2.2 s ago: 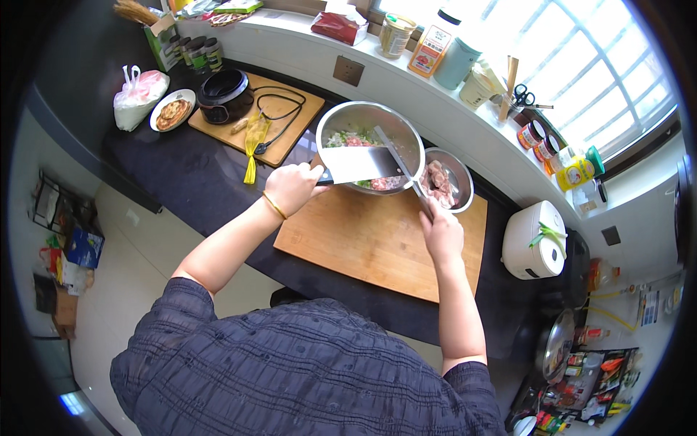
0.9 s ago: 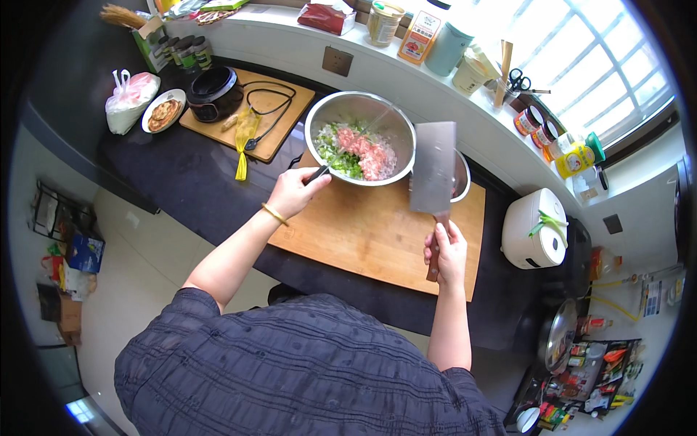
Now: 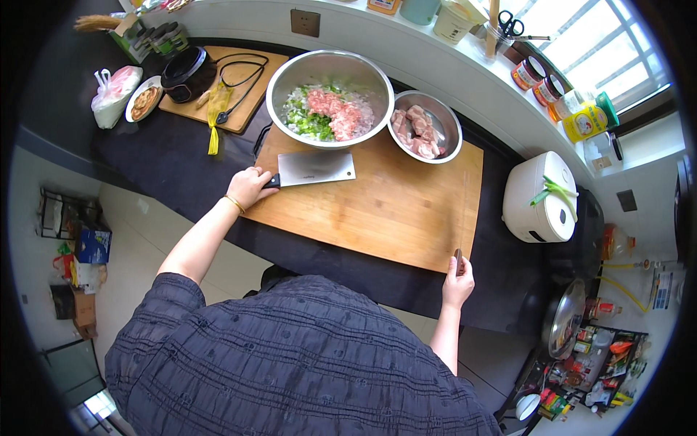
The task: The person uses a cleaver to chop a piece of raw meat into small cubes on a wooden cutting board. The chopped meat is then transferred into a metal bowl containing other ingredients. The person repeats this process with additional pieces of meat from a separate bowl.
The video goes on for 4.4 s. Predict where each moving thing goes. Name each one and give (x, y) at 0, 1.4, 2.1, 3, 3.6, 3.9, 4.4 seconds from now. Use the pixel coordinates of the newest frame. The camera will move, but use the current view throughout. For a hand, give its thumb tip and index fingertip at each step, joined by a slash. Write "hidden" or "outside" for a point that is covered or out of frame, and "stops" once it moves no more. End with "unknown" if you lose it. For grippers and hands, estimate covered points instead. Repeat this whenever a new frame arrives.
wooden-handled cleaver: (458, 234) (448, 214) (448, 214) (448, 214) (446, 230) (447, 246) (431, 241)
piece of raw meat: hidden hidden hidden (418, 147) (423, 171) (397, 225) (394, 223)
left hand: (275, 192)/(265, 180) (408, 174)/(411, 160) (431, 151)/(431, 144) (416, 152)/(416, 141) (421, 181)/(417, 173) (401, 223)/(391, 217) (392, 236)/(400, 227)
right hand: (453, 258)/(458, 258) (444, 253)/(457, 250) (445, 251)/(457, 247) (446, 247)/(459, 244) (436, 266)/(457, 253) (447, 278)/(448, 268) (440, 270)/(442, 273)

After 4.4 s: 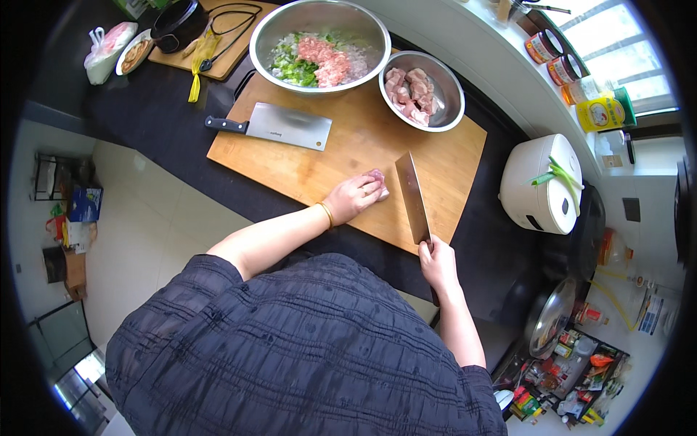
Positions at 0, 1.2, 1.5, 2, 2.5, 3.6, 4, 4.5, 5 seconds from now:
wooden-handled cleaver: (415, 207) (378, 168) (394, 193) (398, 184) (396, 200) (392, 171) (394, 202) (388, 197) (382, 186)
left hand: (374, 197)/(383, 188) (375, 199)/(385, 191) (375, 200)/(379, 194) (376, 200)/(379, 190) (374, 202)/(376, 194) (370, 202)/(375, 195) (370, 199)/(375, 194) (366, 205)/(374, 196) (358, 192)/(368, 183)
right hand: (423, 242)/(425, 246) (394, 203)/(400, 204) (408, 224)/(413, 227) (413, 218)/(415, 220) (415, 232)/(420, 234) (398, 201)/(398, 204) (414, 233)/(419, 234) (411, 229)/(415, 230) (400, 219)/(405, 217)

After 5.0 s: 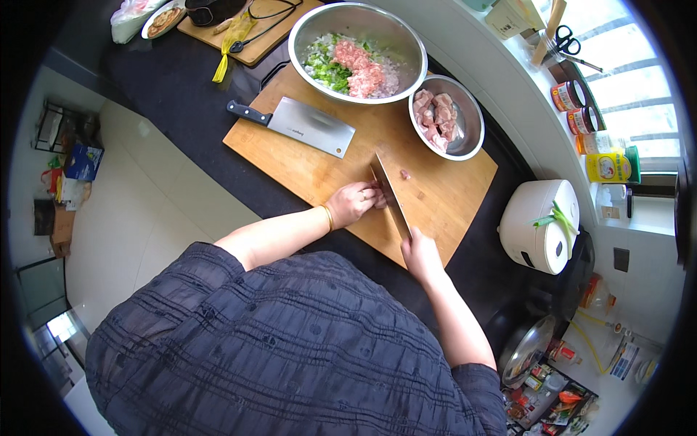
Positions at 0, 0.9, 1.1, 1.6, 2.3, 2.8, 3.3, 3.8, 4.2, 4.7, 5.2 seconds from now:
wooden-handled cleaver: (394, 204) (410, 189) (410, 205) (392, 219) (393, 219) (401, 191) (394, 217) (388, 209) (374, 185) (374, 179) (395, 221)
left hand: (368, 205)/(379, 197) (369, 213)/(377, 209) (367, 209)/(378, 204) (362, 212)/(375, 206) (368, 212)/(375, 207) (370, 210)/(377, 204) (368, 211)/(373, 206) stops
right hand: (404, 237)/(408, 236) (407, 216)/(403, 219) (415, 240)/(417, 243) (406, 253)/(410, 254) (401, 249)/(405, 247) (411, 227)/(412, 229) (411, 253)/(414, 253) (405, 242)/(410, 243) (390, 219)/(394, 218) (386, 213)/(390, 212) (411, 254)/(413, 254)

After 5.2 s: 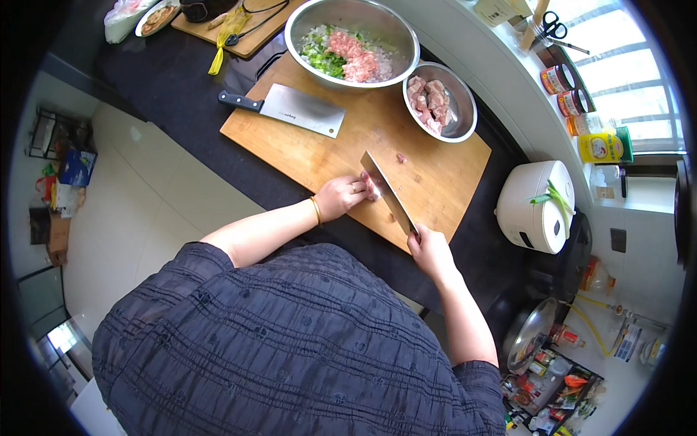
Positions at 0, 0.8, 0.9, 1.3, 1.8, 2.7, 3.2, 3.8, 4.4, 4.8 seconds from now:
wooden-handled cleaver: (393, 203) (372, 178) (379, 187) (363, 168) (392, 166) (377, 172) (395, 184) (379, 176) (399, 182) (407, 202)
left hand: (360, 198)/(370, 192) (363, 199)/(370, 193) (363, 199)/(371, 193) (363, 200)/(371, 194) (361, 201)/(370, 193) (364, 200)/(374, 192) (364, 198)/(371, 193) (364, 200)/(372, 193) (362, 195)/(369, 186) (371, 188)/(377, 181)
right hand: (411, 235)/(413, 235) (394, 212)/(398, 210) (398, 218)/(402, 216) (380, 202)/(384, 193) (398, 196)/(399, 201) (386, 205)/(391, 200) (401, 220)/(403, 223) (384, 208)/(388, 208) (407, 215)/(408, 219) (406, 235)/(405, 244)

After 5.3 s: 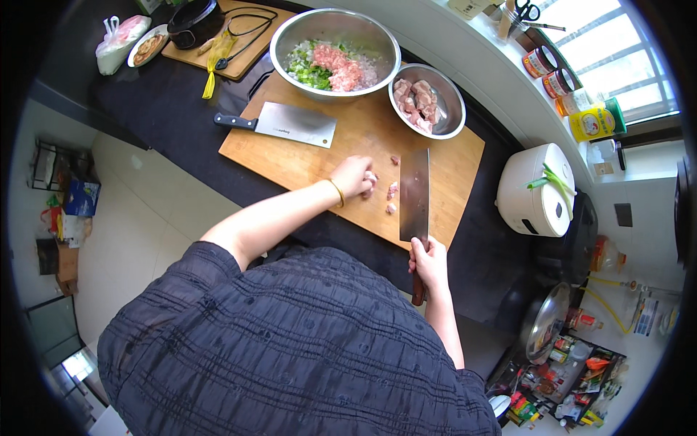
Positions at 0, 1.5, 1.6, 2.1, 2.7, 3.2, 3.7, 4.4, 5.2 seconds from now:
wooden-handled cleaver: (415, 205) (385, 204) (384, 200) (376, 168) (393, 201) (388, 206) (387, 174) (372, 174) (379, 197)
left hand: (368, 182)/(369, 174) (363, 202)/(370, 195) (363, 201)/(370, 194) (367, 199)/(372, 191) (372, 198)/(373, 191) (367, 203)/(374, 196) (367, 201)/(371, 196) (362, 202)/(369, 195) (362, 203)/(369, 197)
right hand: (413, 238)/(413, 248) (400, 236)/(404, 240) (398, 232)/(403, 234) (386, 197)/(389, 192) (407, 232)/(411, 236) (405, 235)/(409, 237) (393, 201)/(395, 204) (386, 204)/(388, 206) (397, 226)/(402, 227)

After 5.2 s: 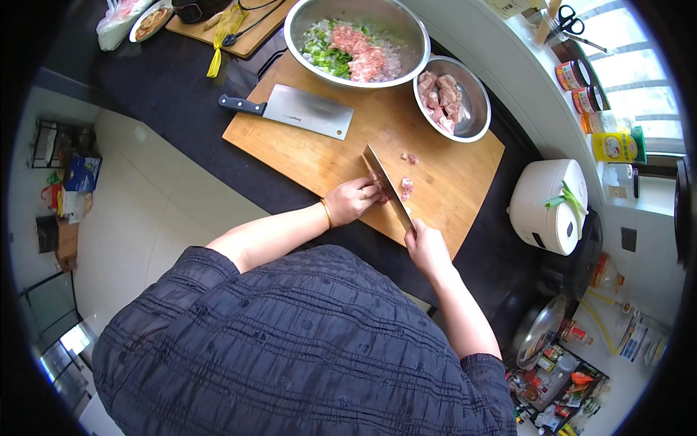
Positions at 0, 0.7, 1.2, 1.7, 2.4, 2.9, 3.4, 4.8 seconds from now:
wooden-handled cleaver: (392, 196) (388, 192) (387, 185) (405, 185) (411, 199) (393, 208) (382, 181) (394, 203)
right hand: (408, 229)/(413, 230) (402, 226)/(406, 225) (401, 219)/(405, 220) (414, 223)/(417, 225) (413, 231)/(413, 230) (406, 246)/(410, 248) (397, 219)/(401, 221) (404, 236)/(406, 237)

